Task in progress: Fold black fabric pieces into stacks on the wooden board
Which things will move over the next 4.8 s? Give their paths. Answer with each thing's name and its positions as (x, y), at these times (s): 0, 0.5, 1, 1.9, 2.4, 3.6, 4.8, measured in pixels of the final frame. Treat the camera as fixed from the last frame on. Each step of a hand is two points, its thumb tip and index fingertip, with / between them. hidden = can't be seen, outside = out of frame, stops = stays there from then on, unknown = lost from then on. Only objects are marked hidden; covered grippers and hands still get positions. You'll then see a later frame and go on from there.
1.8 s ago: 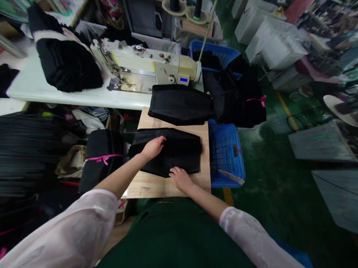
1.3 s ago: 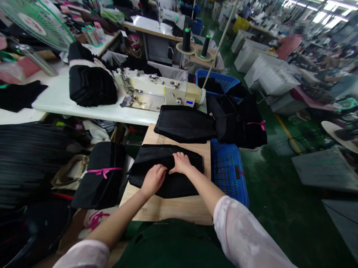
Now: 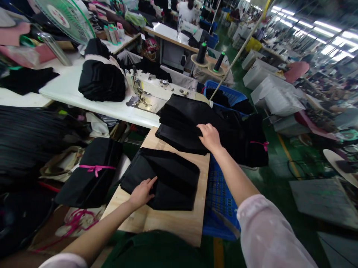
batch of black fabric pieces: (193, 118) (193, 130) stops
left hand: (150, 196)/(157, 179) (164, 178)/(173, 168) (153, 208)/(155, 207) (156, 201)/(159, 201) (164, 184)/(167, 184) (157, 200)/(158, 200) (161, 197)/(160, 195)
right hand: (199, 137)/(196, 128) (180, 178)/(177, 172) (164, 208)/(165, 209) (166, 203)/(166, 205) (163, 209)/(161, 202) (169, 201)/(166, 202) (166, 197)/(164, 197)

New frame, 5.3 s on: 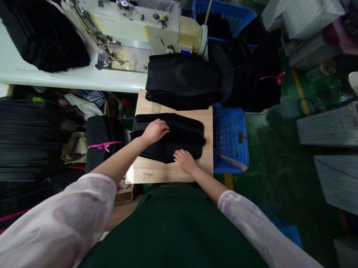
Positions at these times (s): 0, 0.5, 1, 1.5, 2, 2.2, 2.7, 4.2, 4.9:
left hand: (168, 132)/(168, 131) (168, 149)/(168, 148) (163, 150)/(164, 150) (165, 155)/(167, 154) (166, 137)/(169, 137) (165, 126)/(167, 126) (168, 153)/(168, 154) (168, 140)/(170, 141) (168, 148)/(165, 148)
right hand: (175, 160)/(173, 157) (175, 157)/(174, 157) (175, 156)/(173, 155) (174, 153)/(172, 154) (174, 157)/(173, 155) (174, 156)/(173, 156) (176, 151)/(175, 155) (178, 147)/(177, 147) (173, 158)/(173, 159)

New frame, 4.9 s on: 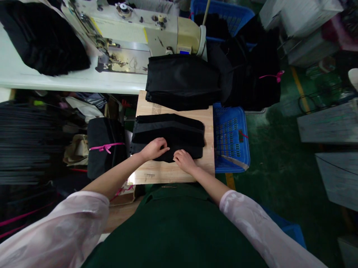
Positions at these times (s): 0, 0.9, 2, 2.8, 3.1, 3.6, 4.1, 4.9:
left hand: (169, 149)/(166, 148) (166, 152)/(165, 152) (166, 147)/(165, 150) (169, 144)/(166, 144) (167, 150)/(167, 153) (166, 151)/(166, 156) (168, 154)/(168, 155) (164, 148)/(165, 147)
right hand: (174, 158)/(174, 160) (173, 157)/(172, 158) (174, 161)/(171, 155) (176, 151)/(174, 152) (178, 152)/(175, 151) (176, 157)/(173, 157) (175, 157)/(172, 156) (175, 149)/(178, 151)

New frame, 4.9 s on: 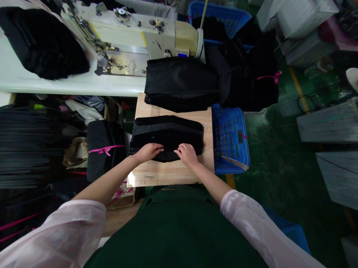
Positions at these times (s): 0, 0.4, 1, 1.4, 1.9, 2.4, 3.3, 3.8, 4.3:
left hand: (163, 149)/(165, 149) (165, 136)/(163, 135) (166, 156)/(166, 155) (162, 148)/(165, 147) (163, 155)/(165, 155) (164, 149)/(166, 150) (165, 140)/(162, 139) (165, 155)/(165, 156) (160, 150)/(165, 151)
right hand: (174, 151)/(177, 152) (171, 160)/(170, 157) (174, 152)/(173, 154) (173, 160)/(172, 160) (174, 155)/(173, 157) (176, 156)/(173, 157) (175, 157)/(173, 158) (177, 154)/(175, 155) (174, 158)/(173, 157)

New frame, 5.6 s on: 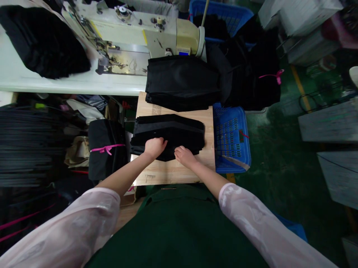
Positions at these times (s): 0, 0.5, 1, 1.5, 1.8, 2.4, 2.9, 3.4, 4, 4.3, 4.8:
left hand: (167, 141)/(162, 145) (165, 157)/(167, 154) (165, 151)/(167, 153) (168, 151)/(167, 153) (166, 145)/(167, 145) (167, 143)/(168, 142) (168, 138)/(165, 137) (163, 157)/(165, 155) (164, 155)/(165, 154) (161, 149)/(164, 150) (157, 150)/(161, 156)
right hand: (175, 155)/(175, 157) (175, 155)/(176, 157) (177, 152)/(174, 151) (174, 156)/(173, 153) (175, 155)/(174, 156) (176, 149)/(174, 147) (174, 157)/(174, 157) (176, 153)/(175, 156) (173, 155)/(173, 156) (175, 151)/(174, 150) (170, 132)/(177, 130)

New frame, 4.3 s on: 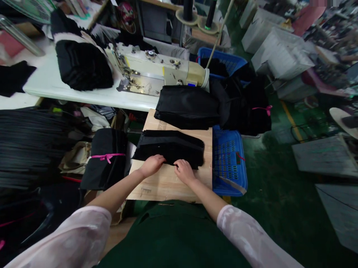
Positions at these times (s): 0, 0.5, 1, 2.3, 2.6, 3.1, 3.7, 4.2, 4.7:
batch of black fabric pieces: (169, 148) (167, 149) (168, 154) (186, 110) (187, 114) (186, 114) (182, 108) (180, 107) (178, 105)
left hand: (162, 163)/(165, 164) (159, 163)/(161, 170) unknown
right hand: (176, 166)/(174, 165) (173, 147)/(180, 146) (167, 175)/(163, 162) (186, 125)/(186, 117) (188, 130)/(188, 120) (189, 134)/(190, 124) (189, 121)/(188, 117) (154, 101)/(159, 100) (148, 95)/(153, 96)

